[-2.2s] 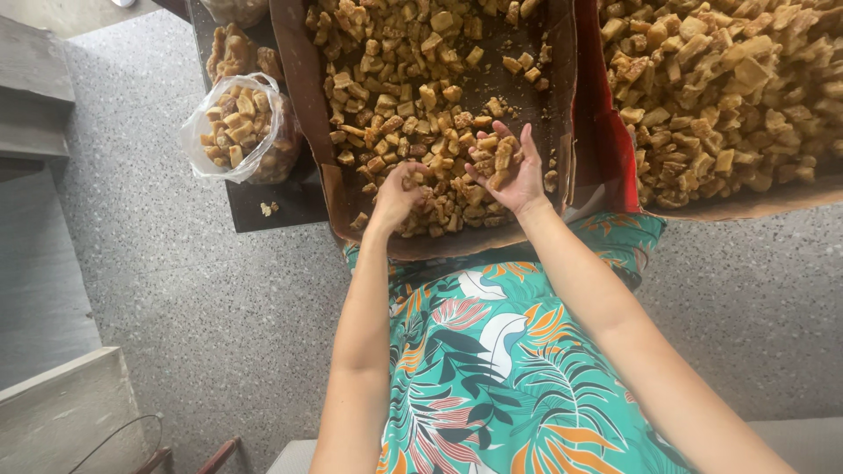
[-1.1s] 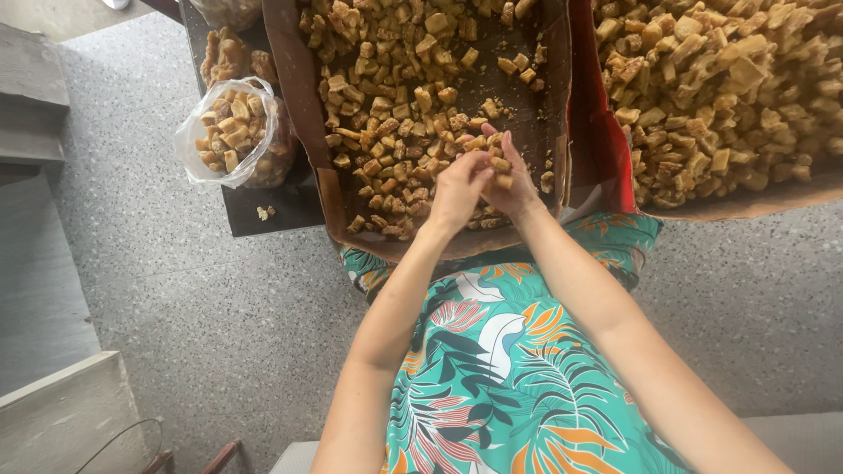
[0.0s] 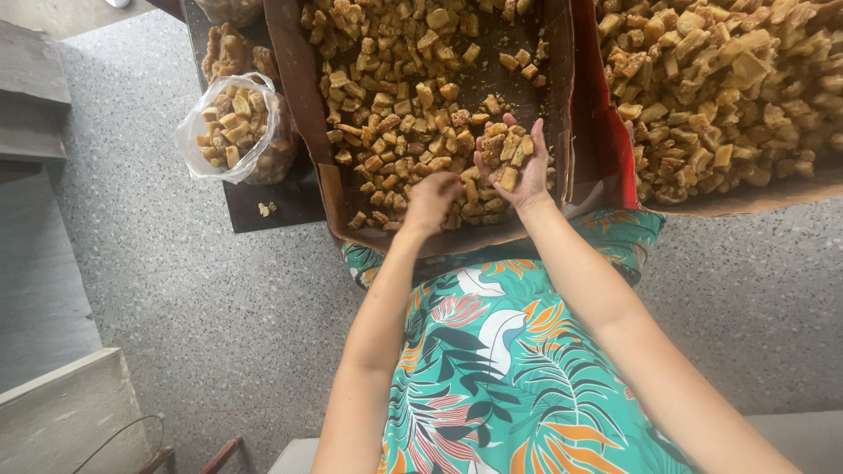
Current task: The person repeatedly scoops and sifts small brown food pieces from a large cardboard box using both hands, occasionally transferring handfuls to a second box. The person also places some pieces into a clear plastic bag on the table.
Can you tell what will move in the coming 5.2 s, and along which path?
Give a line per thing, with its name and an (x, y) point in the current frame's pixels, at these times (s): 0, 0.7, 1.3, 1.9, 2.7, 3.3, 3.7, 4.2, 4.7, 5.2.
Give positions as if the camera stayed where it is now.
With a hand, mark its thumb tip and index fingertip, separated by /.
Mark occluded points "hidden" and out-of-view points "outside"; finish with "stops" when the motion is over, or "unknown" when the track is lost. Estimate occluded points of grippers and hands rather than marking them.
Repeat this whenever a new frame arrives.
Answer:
handful of fried brown food pieces: (507, 150) (495, 166) (504, 157) (785, 39) hidden hidden hidden hidden hidden hidden
handful of fried brown food pieces: hidden hidden hidden hidden (489, 196) (472, 166) (472, 167) (473, 168) stops
left hand: (456, 188)/(456, 176) (480, 150)/(476, 148) (396, 182)/(388, 166) (480, 210)/(474, 166) (473, 217)/(488, 165) (462, 175)/(462, 147) (450, 169)/(448, 151) (456, 168)/(451, 145) (448, 172)/(467, 136) (417, 166)/(412, 141)
right hand: (543, 121)/(510, 118) (524, 125)/(479, 127) (531, 114)/(502, 125) outside (501, 209)/(494, 163) (497, 120)/(467, 131) (502, 125)/(470, 130) (496, 132)/(459, 133) (497, 133)/(460, 140) (498, 134)/(467, 141)

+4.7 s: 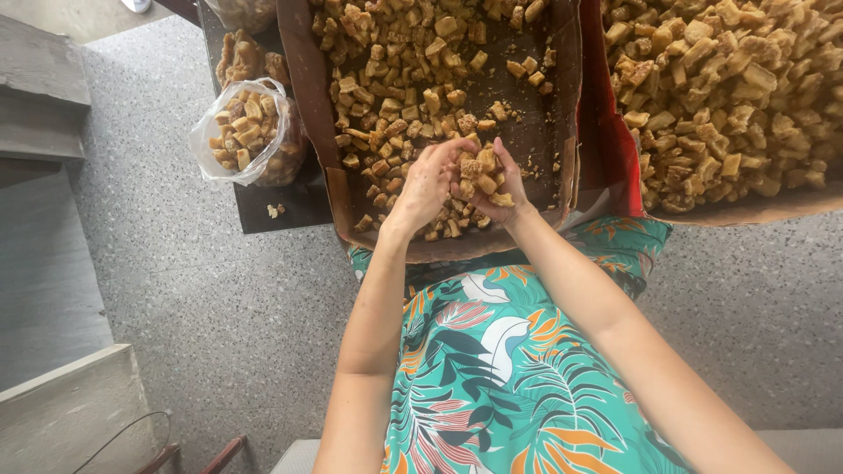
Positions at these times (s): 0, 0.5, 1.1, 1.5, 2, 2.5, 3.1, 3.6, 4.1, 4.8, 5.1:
handful of fried brown food pieces: (479, 174) (478, 177) (678, 72) hidden hidden hidden hidden hidden hidden hidden hidden
pile of fried brown food pieces: (406, 92) (406, 92) (406, 92) (406, 92) (406, 18) (413, 44) (434, 43) (448, 87) (450, 129) (455, 116) (451, 115)
left hand: (450, 177)/(470, 141) (420, 170)/(416, 146) (369, 170)/(351, 144) (379, 110)/(338, 78) (367, 1)/(360, 2) outside (424, 68)/(416, 27) (435, 154)/(460, 129) outside outside (412, 42)/(406, 21)
right hand: (499, 138)/(463, 145) (501, 139)/(470, 146) (738, 24)/(679, 45) (758, 3)/outside outside outside (458, 61)/(447, 10) (500, 155)/(476, 123) outside outside (457, 35)/(463, 4)

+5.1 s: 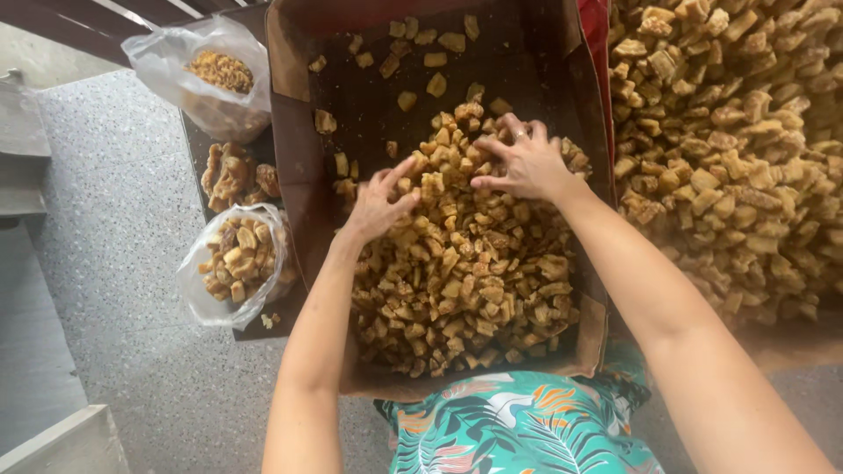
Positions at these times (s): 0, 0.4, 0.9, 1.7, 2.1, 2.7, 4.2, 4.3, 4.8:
pile of fried brown food pieces: (461, 250) (466, 265) (467, 282) (464, 259) (472, 275) (462, 293) (470, 303) (468, 306) (456, 305)
small fried brown food chunk: hidden hidden hidden hidden hidden hidden (408, 182) (408, 182) (393, 136)
left hand: (422, 198)/(415, 162) (438, 325)/(443, 288) (375, 119)/(342, 80) (403, 140)/(396, 117) (380, 91)/(365, 73) (431, 301)/(427, 274) (446, 371)/(449, 344) (421, 308)/(423, 279) (408, 142)/(411, 110)
right hand: (472, 189)/(477, 142) (495, 323)/(484, 271) (443, 87)/(448, 39) (456, 282)/(439, 249) (490, 240)/(496, 198) (442, 283)/(443, 243) (500, 318)/(518, 279) (493, 331)/(509, 285) (487, 329)/(499, 286)

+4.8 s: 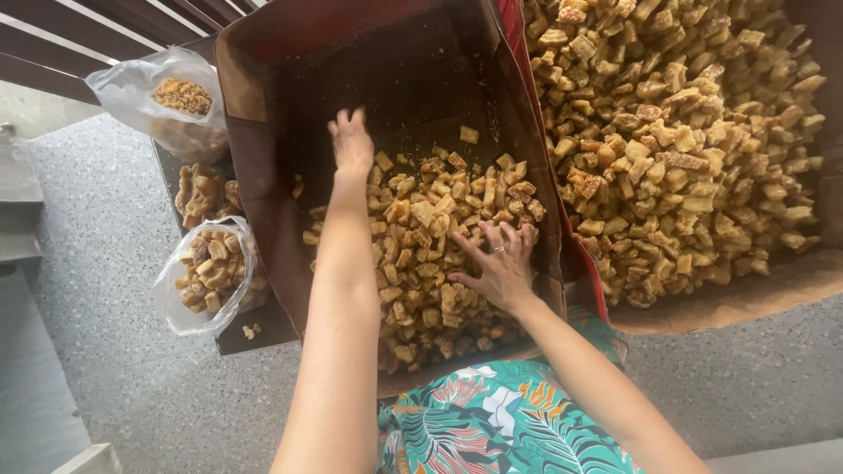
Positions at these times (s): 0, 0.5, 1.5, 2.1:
pile of fried brown food pieces: (435, 250) (435, 250) (435, 250) (418, 262)
left hand: (365, 130)/(364, 102) (464, 146)/(471, 126) (505, 266)/(497, 222) (395, 292)/(373, 265)
right hand: (450, 278)/(454, 235) (445, 278)/(450, 233) (447, 271)/(458, 232) (502, 243)/(497, 220)

